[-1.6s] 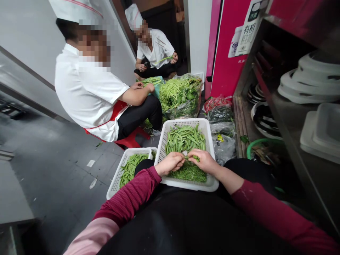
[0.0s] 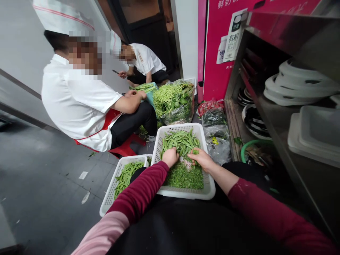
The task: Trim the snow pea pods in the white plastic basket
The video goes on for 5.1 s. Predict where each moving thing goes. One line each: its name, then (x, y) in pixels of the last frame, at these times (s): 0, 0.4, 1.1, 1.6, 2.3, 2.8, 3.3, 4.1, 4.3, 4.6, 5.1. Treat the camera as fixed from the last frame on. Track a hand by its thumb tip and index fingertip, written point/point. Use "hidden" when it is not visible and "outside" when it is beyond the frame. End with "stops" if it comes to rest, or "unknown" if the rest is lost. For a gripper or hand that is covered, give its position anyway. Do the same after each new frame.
handful of green snow pea pods: (194, 154) (189, 162) (193, 159) (189, 165) (194, 157) (193, 167) (194, 170) (200, 153) (203, 154) (198, 160) (191, 163)
left hand: (178, 153)/(176, 153) (178, 164)/(179, 167) (184, 172)/(184, 167) (180, 168)/(179, 174) (181, 153)/(179, 158) (186, 167)/(185, 171) (171, 163)/(173, 165) (183, 171)/(182, 177) (178, 167)/(173, 169) (179, 155)/(181, 155) (183, 172)/(187, 169)
right hand: (186, 155)/(190, 154) (184, 165)/(183, 165) (187, 157)/(188, 156) (184, 168)/(185, 168) (186, 156)/(189, 155) (186, 160)/(188, 160) (186, 171)/(185, 168) (195, 147)/(197, 148) (198, 147)/(200, 146) (192, 153)/(191, 152) (185, 164)/(184, 162)

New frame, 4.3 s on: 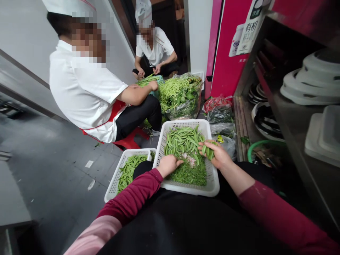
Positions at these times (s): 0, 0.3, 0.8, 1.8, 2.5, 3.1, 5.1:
handful of green snow pea pods: (208, 150) (202, 156) (195, 158) (199, 153) (214, 149) (199, 161) hidden
left hand: (181, 161)/(176, 164) (183, 150)/(185, 150) (187, 167)/(191, 165) (189, 166)/(190, 166) (189, 168)/(188, 168) (192, 160)/(190, 162) (182, 185)/(183, 190)
right hand: (204, 143)/(206, 142) (197, 149)/(196, 147) (190, 159)/(188, 158) (195, 152)/(196, 151) (207, 140)/(209, 142) (193, 162)/(195, 160) (110, 175)/(116, 170)

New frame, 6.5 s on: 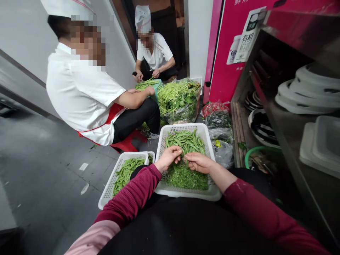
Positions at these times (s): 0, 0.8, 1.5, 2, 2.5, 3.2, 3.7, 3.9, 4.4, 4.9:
small bunch of green snow pea pods: (184, 157) (187, 166) (185, 174) (205, 150) (186, 161) (191, 159) (192, 157) (186, 165) (214, 145) (188, 163)
left hand: (184, 152)/(182, 153) (184, 169)/(184, 171) (181, 175)/(179, 178) (179, 177)/(184, 169) (179, 172)/(177, 170) (180, 170)/(180, 174) (183, 169)/(181, 175) (181, 169)/(177, 173) (174, 174)/(179, 168) (180, 172)/(181, 168)
right hand: (185, 157)/(186, 160) (183, 159)/(188, 161) (186, 179)/(184, 179) (202, 144)/(201, 144) (183, 164)/(182, 162) (187, 159)/(185, 159) (189, 157)/(187, 151) (184, 169)/(182, 168) (212, 137)/(213, 140) (184, 170)/(185, 168)

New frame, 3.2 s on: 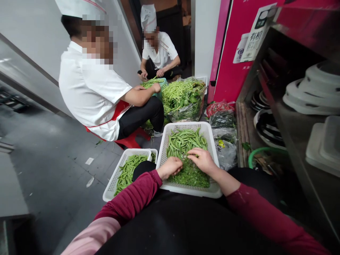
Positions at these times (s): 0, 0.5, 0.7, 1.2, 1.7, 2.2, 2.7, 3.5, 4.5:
small bunch of green snow pea pods: (193, 156) (194, 153) (188, 162) (217, 142) (190, 160) (193, 158) (195, 157) (187, 167) (200, 149)
left hand: (182, 166)/(182, 170) (185, 164)/(183, 171) (183, 165)/(179, 169) (176, 170)/(181, 165) (182, 167)/(184, 165) (183, 161)/(182, 167) (185, 178)/(184, 181) (182, 168)/(180, 174) (178, 158)/(180, 158)
right hand: (189, 156)/(187, 155) (191, 153)/(189, 148) (186, 165)/(184, 164) (215, 135)/(216, 138) (186, 166)/(187, 164) (189, 161)/(187, 160) (187, 159)/(186, 158) (184, 171)/(184, 172) (193, 149)/(194, 149)

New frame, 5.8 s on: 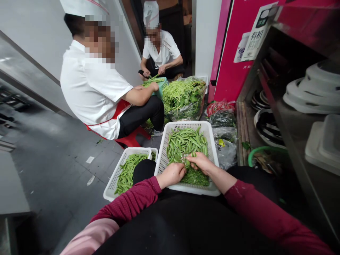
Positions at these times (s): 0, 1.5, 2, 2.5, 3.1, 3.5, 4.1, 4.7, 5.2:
small bunch of green snow pea pods: (192, 159) (200, 153) (192, 156) (192, 157) (195, 155) (196, 153) (200, 150) (200, 152) (197, 155)
left hand: (185, 170)/(184, 175) (177, 158)/(179, 159) (179, 162)/(178, 161) (184, 159)/(183, 162) (181, 171)/(180, 174) (185, 167)/(186, 164) (184, 162)/(185, 167) (189, 170)/(191, 171) (192, 165)/(190, 167)
right hand: (186, 158)/(188, 159) (194, 149)/(196, 147) (187, 159)/(186, 156) (187, 160)/(185, 159) (189, 157)/(187, 156) (190, 155)/(189, 154) (193, 147)/(196, 149) (193, 157)/(194, 153) (191, 160)/(192, 158)

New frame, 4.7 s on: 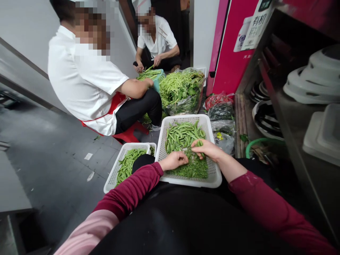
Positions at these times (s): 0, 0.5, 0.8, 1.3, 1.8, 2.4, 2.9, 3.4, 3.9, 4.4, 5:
small bunch of green snow pea pods: (199, 146) (195, 148) (192, 149) (195, 155) (196, 156) (199, 146) (203, 146) (189, 153) (191, 151) (193, 150) (196, 147)
left hand: (187, 163)/(190, 164) (191, 158)/(189, 161) (188, 151)/(185, 154) (187, 162)/(187, 164) (179, 157)/(182, 150) (185, 171)/(186, 172) (176, 155)/(177, 156) (181, 153)/(183, 155) (180, 150)/(181, 151) (181, 155)/(181, 158) (183, 158)/(184, 158)
right hand: (192, 150)/(193, 147) (190, 154)/(191, 152) (186, 154)/(187, 151) (188, 154)/(188, 152) (191, 159)/(189, 157) (196, 138)/(198, 141) (195, 141)/(197, 140) (183, 157)/(182, 154) (185, 153)/(184, 152) (185, 151)/(186, 150) (190, 146)/(190, 144)

